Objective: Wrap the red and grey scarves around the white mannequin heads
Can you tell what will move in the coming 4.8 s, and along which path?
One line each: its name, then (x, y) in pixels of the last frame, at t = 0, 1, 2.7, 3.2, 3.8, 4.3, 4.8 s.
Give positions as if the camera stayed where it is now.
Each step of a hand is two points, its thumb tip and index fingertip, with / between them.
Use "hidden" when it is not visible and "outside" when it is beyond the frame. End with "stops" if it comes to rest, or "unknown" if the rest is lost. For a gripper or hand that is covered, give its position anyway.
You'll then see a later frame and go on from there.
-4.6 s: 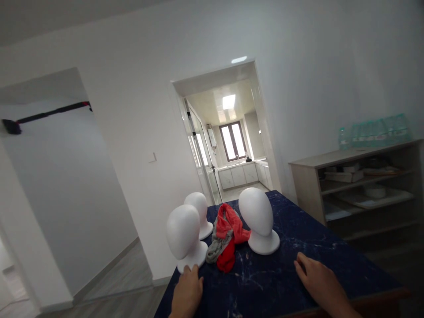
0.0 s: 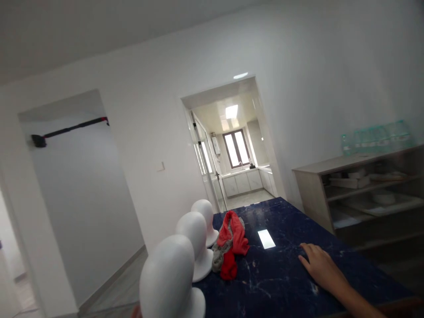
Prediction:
white mannequin head: hidden (238, 253) (258, 225) stops
light red scarf: (235, 233) hidden (224, 224) (222, 209) (246, 222) (254, 227) (285, 209)
right hand: (301, 254)/(299, 246) (304, 253)/(300, 244) (305, 254)/(301, 250) (305, 250)/(302, 249) (278, 192)/(274, 181) (260, 221)/(245, 208) (295, 217)/(291, 220)

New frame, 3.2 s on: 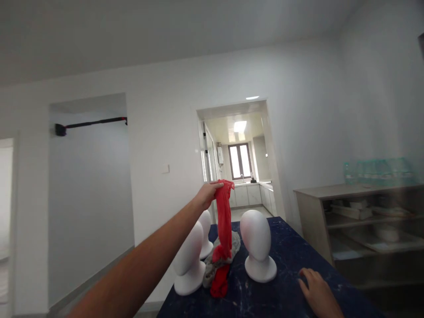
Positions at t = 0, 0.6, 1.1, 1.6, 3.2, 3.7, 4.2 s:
light red scarf: (224, 221) (249, 236) (258, 242) (288, 230) (278, 268) (270, 269) (266, 269)
left hand: (226, 185)/(225, 183) (250, 200)/(251, 199) (261, 192)/(263, 191) (240, 206)/(249, 187) (244, 272)/(247, 267) (265, 273)/(271, 267) (264, 272)/(269, 266)
right hand: (302, 279)/(299, 278) (281, 212)/(278, 201) (262, 238)/(247, 223) (295, 240)/(291, 242) (273, 238)/(270, 238) (269, 242)/(267, 243) (281, 259)/(284, 261)

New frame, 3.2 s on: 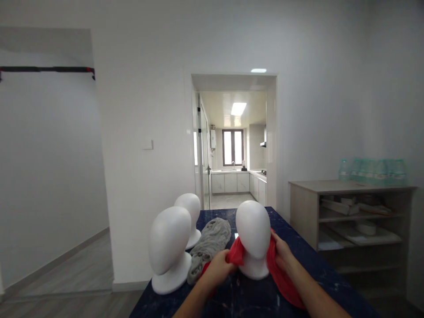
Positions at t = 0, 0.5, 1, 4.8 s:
light red scarf: (272, 263) (264, 264) (260, 265) (249, 263)
left hand: (235, 268)/(238, 262) (259, 270)/(266, 263) (258, 268)/(263, 261) (244, 273)/(249, 263)
right hand: (268, 231)/(264, 230) (265, 236)/(262, 236) (277, 255)/(279, 257) (265, 266)/(261, 252)

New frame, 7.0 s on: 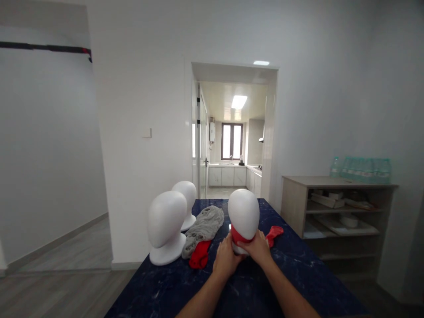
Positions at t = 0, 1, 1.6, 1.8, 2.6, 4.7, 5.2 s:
white mannequin head: (244, 219) (257, 211) (265, 197) stops
light red scarf: (244, 239) (259, 230) (268, 212) (268, 212) (269, 213) stops
grey scarf: (204, 227) (204, 227) (204, 227) (204, 227) (204, 227) (252, 265) (270, 255)
left hand: (242, 255)/(233, 230) (241, 255)/(238, 242) (244, 257)/(240, 246) (245, 256)/(239, 245) (241, 253)/(239, 244) (231, 260)/(231, 243) (229, 244)/(229, 241)

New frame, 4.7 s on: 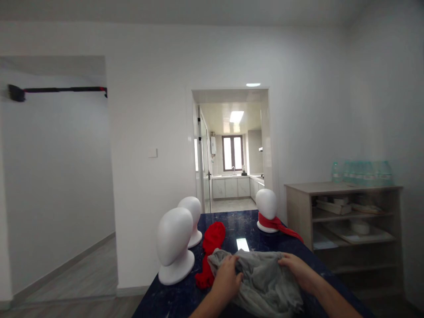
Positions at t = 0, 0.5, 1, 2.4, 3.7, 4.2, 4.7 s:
grey scarf: (262, 280) (279, 268) (272, 272) (247, 265) (290, 247) (279, 194) (266, 194)
left hand: (240, 276)/(239, 258) (237, 259)/(237, 256) (240, 216)/(240, 220) unknown
right hand: (279, 266)/(273, 262) (304, 244)/(300, 248) (283, 246)/(279, 234) (295, 253)/(291, 246) (284, 202)/(293, 217) (301, 198)/(314, 206) (310, 200)/(323, 212)

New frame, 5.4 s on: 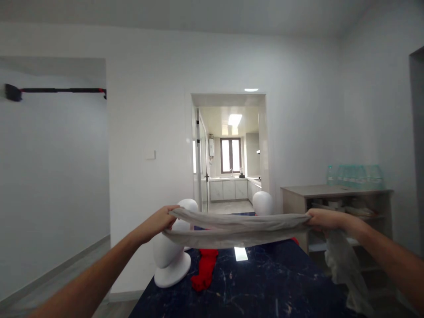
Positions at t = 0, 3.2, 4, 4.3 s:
white mannequin head: (170, 250) (163, 249) (235, 243) (236, 243)
grey scarf: (262, 230) (292, 292) stops
left hand: (183, 216)/(181, 220) (180, 264)/(164, 256) (243, 264)/(229, 251) (234, 288)/(218, 267)
right hand: (300, 226)/(315, 229) (302, 289)/(300, 279) (301, 285)/(300, 277) (300, 276)/(298, 285)

